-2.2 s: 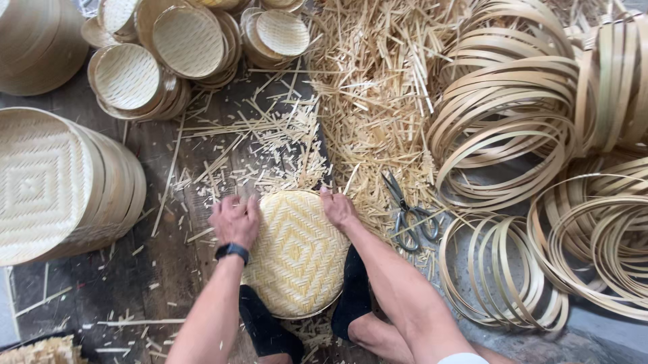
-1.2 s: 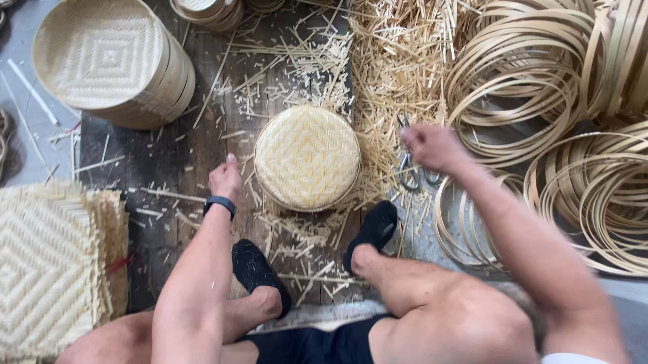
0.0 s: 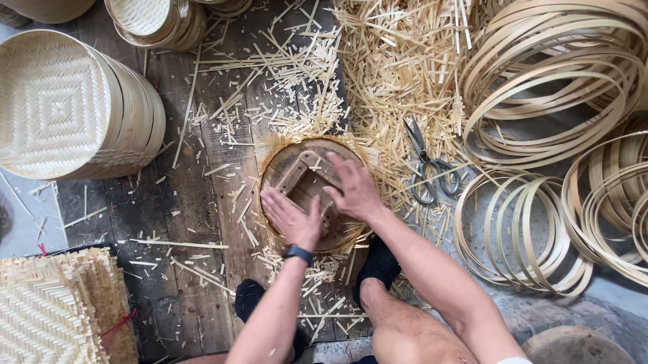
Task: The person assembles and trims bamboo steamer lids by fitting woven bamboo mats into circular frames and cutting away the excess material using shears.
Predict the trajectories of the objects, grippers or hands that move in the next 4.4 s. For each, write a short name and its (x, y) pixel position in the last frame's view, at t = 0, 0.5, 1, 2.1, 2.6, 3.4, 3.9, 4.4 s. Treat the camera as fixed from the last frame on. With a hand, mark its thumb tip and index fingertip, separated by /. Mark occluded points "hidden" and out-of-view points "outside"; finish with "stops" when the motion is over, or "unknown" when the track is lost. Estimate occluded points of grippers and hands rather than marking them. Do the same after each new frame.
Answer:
round woven bamboo lid: (312, 196) (317, 207) (307, 195) (294, 205) (289, 197) (299, 197) (300, 195) (300, 191)
round wooden stool: (312, 190) (317, 202) (308, 193) (294, 201) (290, 198) (299, 197) (300, 195) (299, 189)
metal shears: (427, 166) (427, 166) (423, 166) (303, 156) (341, 192) (362, 178) (360, 172) (360, 169)
left hand: (313, 197)/(268, 186) (306, 208)/(280, 175) (328, 198)/(296, 168) (335, 204)/(262, 190) (324, 227)/(284, 168) (335, 211)/(313, 167) (331, 219)/(319, 169) (312, 227)/(330, 182)
right hand: (328, 191)/(333, 156) (333, 211)/(337, 174) (426, 194)/(443, 175) (310, 180)/(320, 180) (335, 206)/(345, 213) (367, 192)/(387, 176) (371, 181)/(381, 170) (373, 177)/(381, 170)

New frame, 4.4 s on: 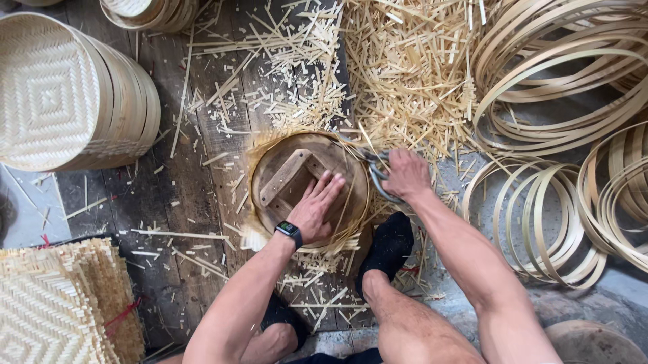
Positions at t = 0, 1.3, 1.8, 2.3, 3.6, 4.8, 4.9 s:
metal shears: (374, 164) (372, 162) (384, 160) (376, 170) (370, 155) (394, 164) (403, 169)
left hand: (323, 226)/(342, 180) (334, 227)/(326, 179) (321, 237)/(327, 187) (309, 230)/(329, 190) (337, 222)/(335, 167) (348, 213)/(324, 171) (346, 218)/(327, 174)
right hand: (388, 172)/(396, 165) (379, 171)/(395, 165) (385, 172)/(405, 154) (384, 181)/(397, 163) (375, 161)/(393, 150) (397, 165)/(405, 166) (406, 171)/(414, 168)

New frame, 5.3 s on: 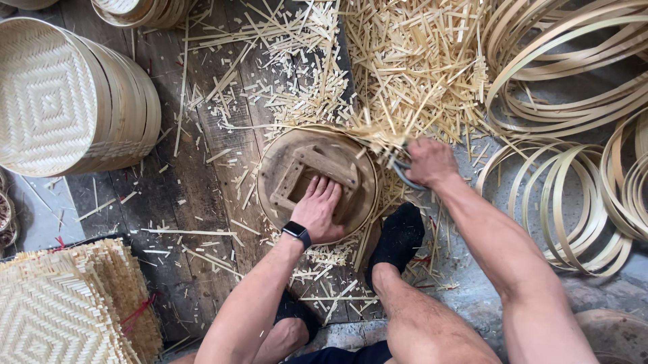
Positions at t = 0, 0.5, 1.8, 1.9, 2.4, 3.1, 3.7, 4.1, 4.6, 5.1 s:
round woven bamboo lid: (317, 185) (314, 186) (315, 189) (315, 189) (293, 218) (331, 178) (336, 175) (335, 173) (336, 166) (321, 164)
round wooden stool: (317, 184) (313, 188) (321, 274) (321, 274) (321, 274) (321, 274) (321, 274) (336, 202) (335, 159) (321, 157)
metal shears: (398, 162) (401, 155) (446, 77) (443, 80) (452, 135) stops
left hand: (342, 228)/(335, 180) (328, 238)/(336, 188) (322, 233)/(334, 198) (331, 222)/(335, 206) (329, 164)/(323, 158) (320, 125)/(304, 135) (288, 158)/(280, 159) (281, 173)/(279, 179) (305, 196)/(292, 197) (301, 193)/(282, 190)
right hand: (412, 160)/(414, 152) (408, 159)/(420, 157) (439, 93)/(461, 101) (439, 99)/(456, 105) (351, 206)/(357, 205) (378, 190)/(389, 193) (383, 190)/(393, 193) (396, 169)/(399, 166) (397, 165)/(399, 166) (362, 170)/(376, 143)

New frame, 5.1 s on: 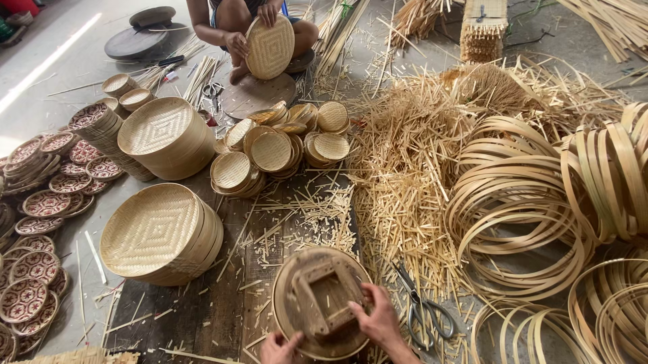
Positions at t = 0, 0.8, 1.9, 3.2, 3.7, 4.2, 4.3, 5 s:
round woven bamboo lid: (322, 305) (286, 271) (315, 275) (140, 227) (134, 246) stops
round wooden stool: (323, 298) (377, 323) hidden (313, 292) stops
left hand: (301, 331)/(284, 329) (236, 281)/(247, 284) (268, 324)/(285, 312) (156, 278)/(158, 251) outside outside outside outside
right hand: (353, 304)/(363, 288) (409, 308)/(379, 303) (372, 333)/(375, 337) (374, 332)/(378, 333) (378, 332)/(382, 333) (379, 326)/(383, 328) stops

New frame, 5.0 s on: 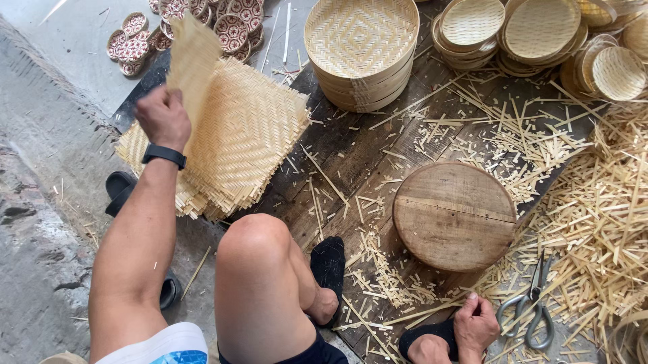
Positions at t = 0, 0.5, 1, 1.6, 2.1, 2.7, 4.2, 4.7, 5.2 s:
square woven bamboo mat: (190, 71) (503, 149) (455, 237) (480, 232) (461, 220) (478, 240) (465, 255) stops
thin bamboo hoop: hidden hidden hidden hidden hidden hidden outside (561, 313) (541, 320)
left hand: (178, 88)/(179, 92) (420, 223)/(444, 217) (392, 204)/(382, 178) (413, 217)/(408, 219) (401, 195)/(395, 184) (409, 275)/(436, 231) (477, 254)/(454, 223) (483, 185)/(493, 203) (469, 183)/(453, 208)
right hand: (473, 293)/(472, 300) (506, 293)/(482, 278) (473, 281)/(481, 286) (424, 260)/(448, 240) (420, 255)/(443, 236) (475, 290)/(497, 280) outside outside outside

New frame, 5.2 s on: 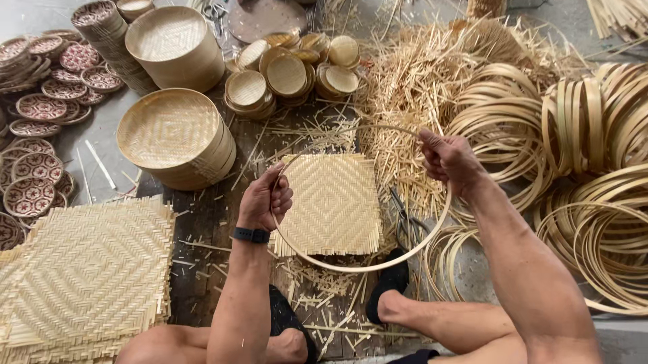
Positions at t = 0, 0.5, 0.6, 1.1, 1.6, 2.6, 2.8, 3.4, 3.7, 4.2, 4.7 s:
thin bamboo hoop: (361, 197) (352, 191) (340, 162) (342, 215) (327, 188) (324, 215) (323, 219) (328, 225) (328, 222) (336, 215) (336, 214)
left hand: (275, 164)/(280, 184) (271, 164)/(283, 171) (262, 160)/(274, 174) (276, 163)/(275, 182) (259, 169)/(263, 180) (277, 220)/(271, 215) (277, 228)/(271, 224) (283, 227)/(278, 226) (283, 225)/(279, 223) (298, 193)/(289, 183) (327, 165)/(326, 168)
right hand: (423, 131)/(436, 158) (429, 147)/(405, 157) (426, 152)/(401, 156) (407, 164)/(410, 185) (391, 174)/(389, 171) (370, 211)/(373, 207) (371, 219)/(372, 218) (374, 216)/(376, 215) (376, 212)/(377, 213) (329, 232)/(337, 209) (309, 262)/(311, 228)

